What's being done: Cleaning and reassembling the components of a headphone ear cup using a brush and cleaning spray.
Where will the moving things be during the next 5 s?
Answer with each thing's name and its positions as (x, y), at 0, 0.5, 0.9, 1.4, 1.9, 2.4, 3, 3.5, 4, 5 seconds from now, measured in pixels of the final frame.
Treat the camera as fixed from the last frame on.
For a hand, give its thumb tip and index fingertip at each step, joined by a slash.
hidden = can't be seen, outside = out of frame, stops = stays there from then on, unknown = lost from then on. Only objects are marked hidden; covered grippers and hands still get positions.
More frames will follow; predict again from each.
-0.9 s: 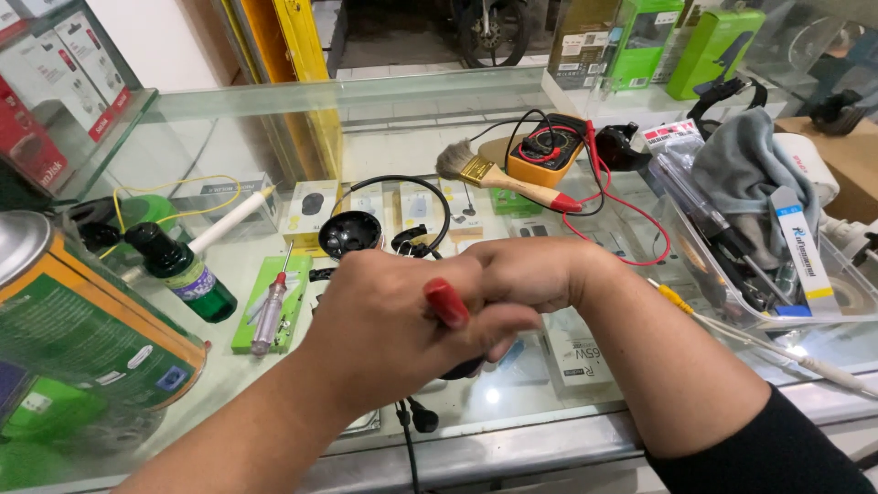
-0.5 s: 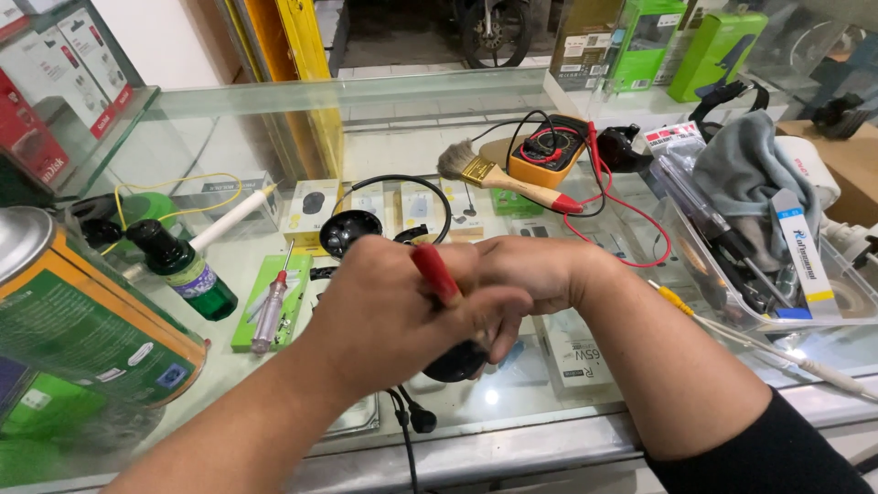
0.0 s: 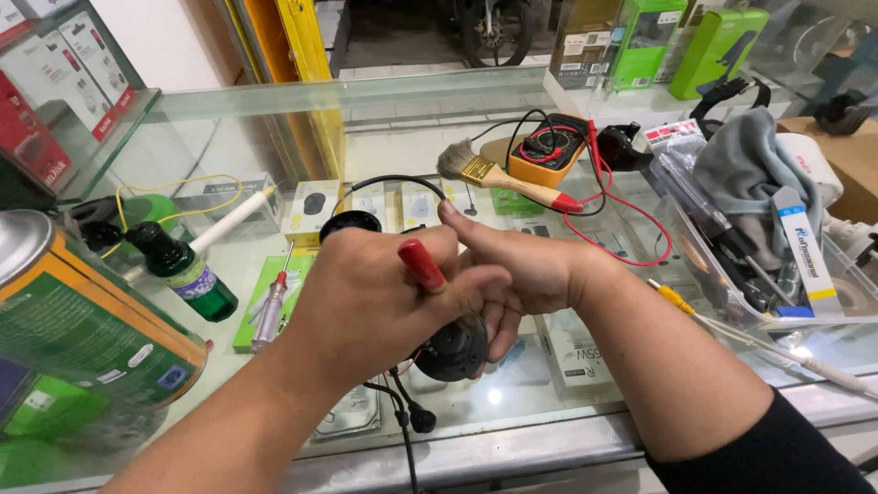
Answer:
wooden paintbrush with red-tipped handle: (442, 291) (460, 312) (442, 282) (437, 282) (428, 275) (419, 282) (360, 241) (355, 251) (383, 261) (376, 269)
round black ear cup speaker plate: (453, 347) (461, 363) (454, 345) (457, 348) (453, 347) (451, 340) (444, 339) (444, 341) (448, 338) (449, 332)
left hand: (494, 283)/(426, 295) (525, 318)/(456, 327) (495, 266)/(427, 285) (481, 266)/(447, 293) (475, 262)/(453, 284) (458, 257)/(430, 295) (383, 184)/(399, 249) (364, 184)/(378, 248) (413, 224)/(389, 268) (427, 238)/(379, 278)
right hand: (451, 205)/(429, 330) (445, 206)/(473, 316) (449, 205)/(450, 341) (441, 211)/(432, 320) (449, 208)/(419, 314) (432, 252)/(426, 323) (437, 234)/(427, 329) (443, 350)/(429, 341) (444, 345)/(425, 340) (444, 339)/(429, 337)

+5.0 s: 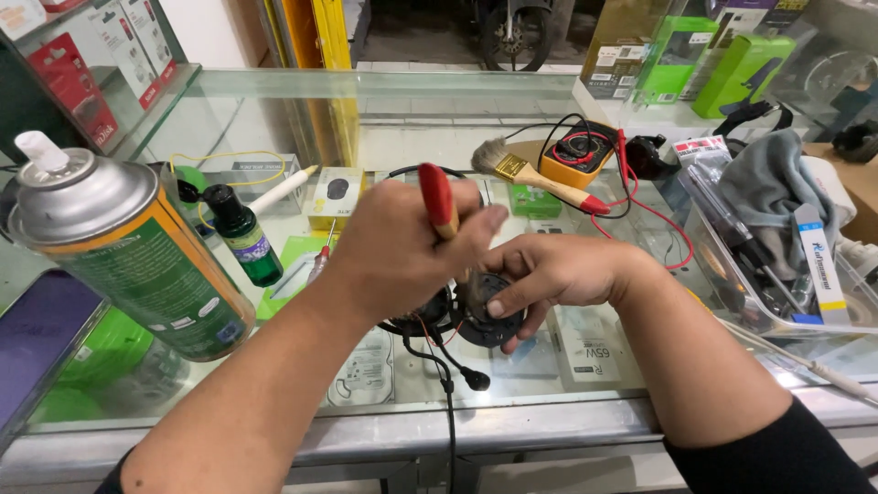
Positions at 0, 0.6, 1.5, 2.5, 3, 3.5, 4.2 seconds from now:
wooden paintbrush with red-tipped handle: (450, 240) (407, 227) (422, 244) (414, 380) (434, 378) (408, 379) (273, 449)
round black ear cup speaker plate: (491, 310) (459, 307) (449, 296) (479, 312) (476, 309) (476, 313) (476, 305)
left hand: (503, 214)/(449, 249) (463, 195)/(449, 215) (457, 256)/(445, 271) (456, 362)/(461, 333) (462, 353)/(473, 354) (425, 355)/(444, 344) (274, 472)/(287, 440)
right hand: (489, 315)/(469, 314) (468, 287)/(476, 296) (459, 300)/(433, 293) (495, 278)/(469, 292) (499, 279)/(478, 291) (497, 279)/(468, 293) (507, 276)/(471, 282)

